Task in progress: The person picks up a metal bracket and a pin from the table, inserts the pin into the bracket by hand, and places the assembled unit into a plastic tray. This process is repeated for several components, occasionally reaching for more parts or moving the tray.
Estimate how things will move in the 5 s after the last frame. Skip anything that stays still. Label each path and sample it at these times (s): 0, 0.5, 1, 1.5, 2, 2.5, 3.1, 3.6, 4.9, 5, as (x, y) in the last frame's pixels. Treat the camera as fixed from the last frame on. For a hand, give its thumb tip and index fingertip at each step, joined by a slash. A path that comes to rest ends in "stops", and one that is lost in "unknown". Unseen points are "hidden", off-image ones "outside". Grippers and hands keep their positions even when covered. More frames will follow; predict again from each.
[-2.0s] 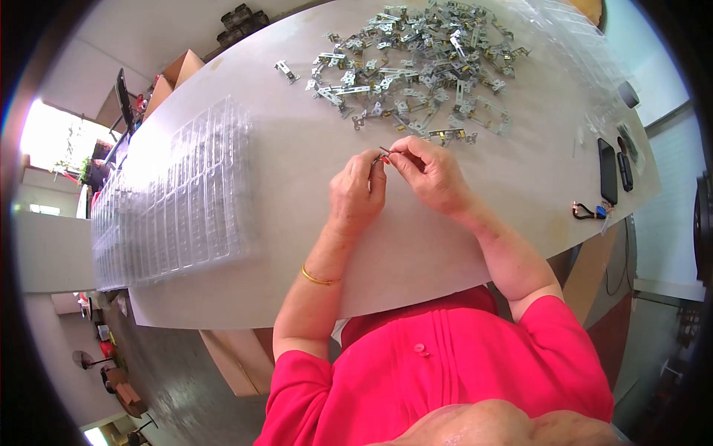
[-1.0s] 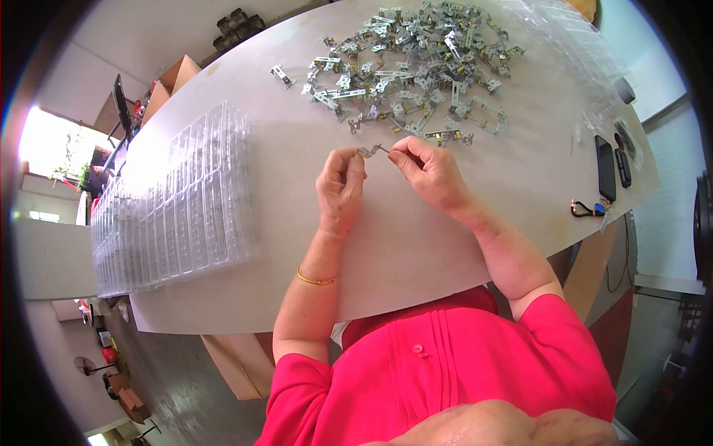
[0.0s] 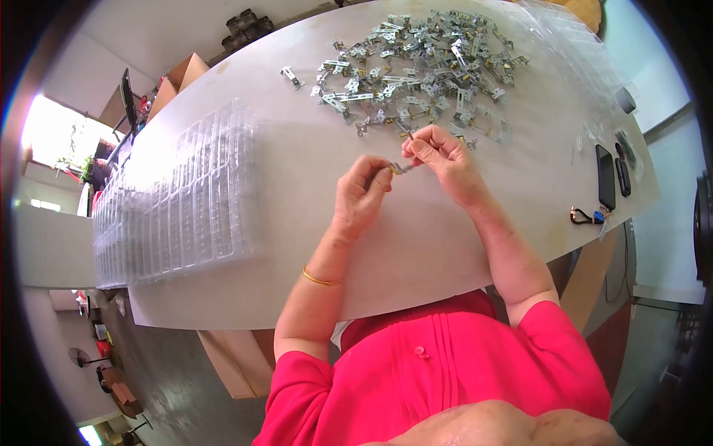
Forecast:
metal bracket with brass fitting: (400, 168) (386, 166) (369, 155) (377, 163) (386, 161) (394, 168) (375, 163) (395, 168) (397, 160) (395, 156)
thin metal pin: (404, 129) (404, 140) (404, 138) (388, 158) (391, 160) (401, 142) (391, 154) (390, 156) (405, 137) (407, 136)
left hand: (387, 171)/(389, 168) (363, 156)/(385, 151) (361, 153)/(377, 145) (372, 159)/(387, 167) (382, 164)/(387, 176) (389, 168)/(393, 179) (369, 159)/(384, 171) (390, 172)/(394, 177) (390, 177)/(397, 165) (389, 173)/(395, 160)
right hand: (412, 143)/(409, 152) (407, 153)/(406, 154) (410, 142)/(406, 147) (398, 163)/(397, 164) (399, 163)/(402, 161) (405, 155)/(407, 151) (401, 158)/(403, 159) (404, 158)/(401, 156) (410, 146)/(408, 145) (414, 142)/(413, 140)

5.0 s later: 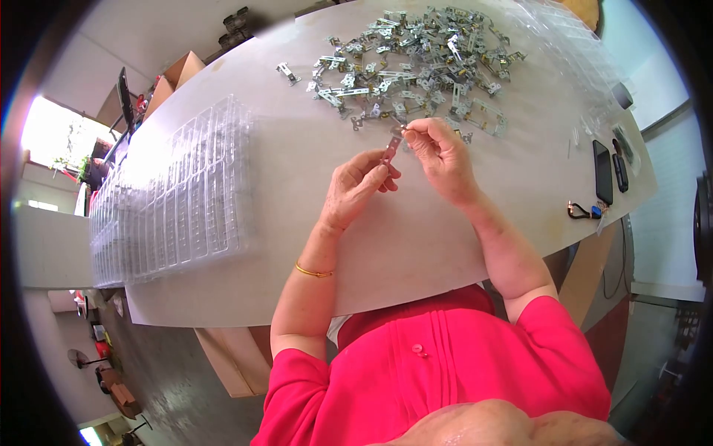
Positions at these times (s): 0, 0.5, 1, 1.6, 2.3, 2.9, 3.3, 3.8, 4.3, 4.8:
metal bracket with brass fitting: (391, 149) (383, 145) (366, 137) (347, 151) (347, 150) (164, 169) (128, 241) (136, 238) hidden hidden
thin metal pin: (402, 129) (389, 148) (385, 151) (379, 158) (375, 169) (374, 170) (373, 167) (374, 168) (375, 169) (354, 207)
left hand: (385, 166)/(391, 154) (384, 165)/(376, 140) (368, 155)/(362, 140) (338, 158)/(336, 158) (346, 155)/(339, 155) (165, 186)/(164, 187) (127, 245)/(129, 250) (135, 242)/(135, 247) (133, 242)/(133, 245) (237, 180)/(237, 174)
right hand: (409, 135)/(408, 133) (399, 154)/(399, 150) (397, 158)/(397, 156) (391, 163)/(393, 160) (382, 171)/(384, 170) stops

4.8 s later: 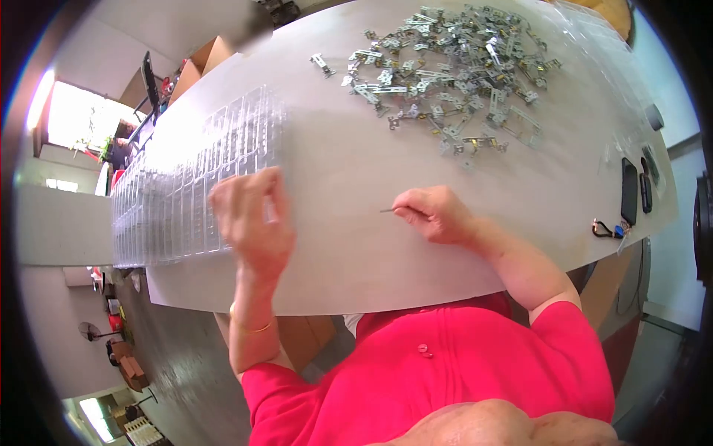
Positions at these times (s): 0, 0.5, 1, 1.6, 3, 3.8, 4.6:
thin metal pin: (388, 210) (382, 236) hidden hidden (368, 146) (378, 137) (369, 148)
metal bracket with brass fitting: (481, 142) (481, 142) (487, 140) (489, 126) (354, 149) (374, 164) (354, 149)
left hand: (273, 180)/(274, 174) (458, 139)/(460, 136) (483, 139)/(475, 136) (486, 132)/(482, 129) (343, 157)/(345, 153) (360, 167)/(362, 162) (341, 159)/(343, 153)
right hand: (400, 212)/(399, 208) (396, 236)/(399, 233) (393, 235)/(380, 224) (393, 236)/(382, 227) (374, 151)/(373, 152) (382, 145)/(385, 145) (374, 154)/(379, 155)

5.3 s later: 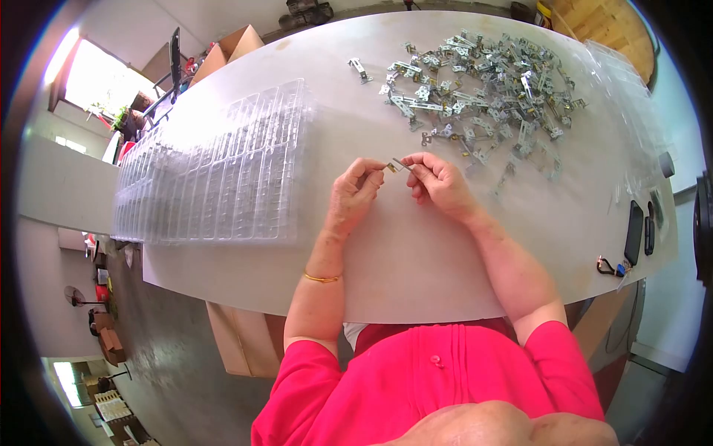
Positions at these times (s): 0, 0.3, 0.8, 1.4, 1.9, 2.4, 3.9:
metal bracket with brass fitting: (392, 167) (394, 167) (403, 181) (397, 175) (401, 168) (392, 161) (397, 179)
left hand: (380, 173)/(383, 169) (379, 174)/(384, 171) (389, 182)/(392, 179) (382, 175)/(387, 174) (370, 169)/(388, 163) (378, 165)/(383, 151) (392, 177)/(389, 177)
right hand: (415, 167)/(403, 164) (417, 169)/(403, 170) (413, 173)/(411, 180) (414, 172)/(411, 175) (424, 161)/(420, 161) (421, 162)/(417, 164) (404, 178)/(403, 173)

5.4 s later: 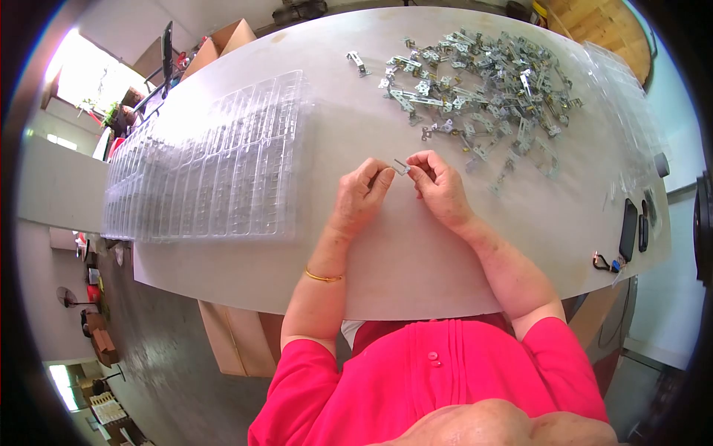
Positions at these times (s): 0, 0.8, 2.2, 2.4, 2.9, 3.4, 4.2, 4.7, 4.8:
thin metal pin: (401, 164) (408, 160) (419, 147) (400, 160) (400, 170) (404, 164) (414, 154) stops
metal bracket with brass fitting: (400, 172) (416, 184) (399, 153) (393, 148) (397, 156) (397, 159) (408, 170) (402, 172) (401, 169)
left hand: (391, 171)/(386, 174) (411, 185)/(406, 183) (399, 176)/(396, 148) (397, 174)/(388, 142) (402, 182)/(394, 149) (402, 184)/(396, 151) (403, 186)/(407, 167) (401, 181)/(394, 169) (399, 179)/(392, 169)
right hand: (409, 170)/(408, 166) (412, 166)/(407, 167) (421, 158)/(419, 152) (411, 168)/(409, 160) (409, 175)/(409, 170) (412, 172)/(413, 170) (421, 157)/(416, 156) stops

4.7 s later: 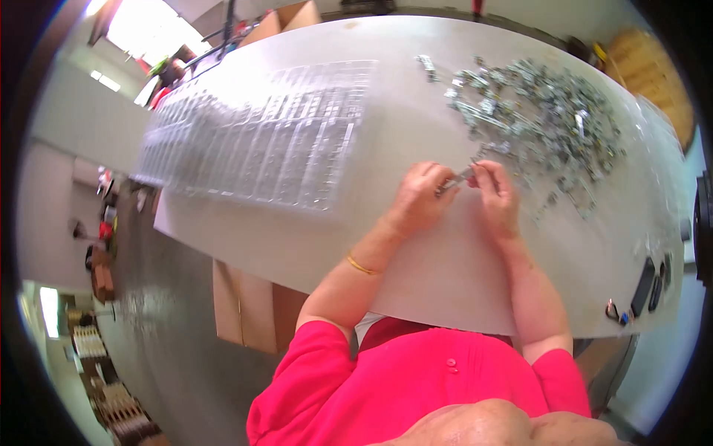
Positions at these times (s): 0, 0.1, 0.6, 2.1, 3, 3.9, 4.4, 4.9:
thin metal pin: (472, 165) (472, 164) (480, 159) (468, 170) (460, 170) (450, 180) stops
metal bracket with brass fitting: (456, 181) (456, 178) (445, 165) (227, 99) hidden hidden hidden hidden
metal bracket with brass fitting: (427, 67) (427, 67) (427, 67) (427, 67) (427, 67) (432, 73) (424, 60) (450, 100)
left hand: (453, 189)/(450, 177) (452, 186)/(448, 176) (448, 169)/(442, 159) (229, 104)/(224, 105) (232, 83)/(230, 84) (439, 62)/(427, 53) (424, 66)/(419, 55) (445, 96)/(452, 83)
right hand: (478, 168)/(475, 167) (478, 169)/(475, 166) (485, 166)/(481, 165) (472, 174)/(470, 176) (466, 176)/(465, 176) (460, 185)/(461, 182) stops

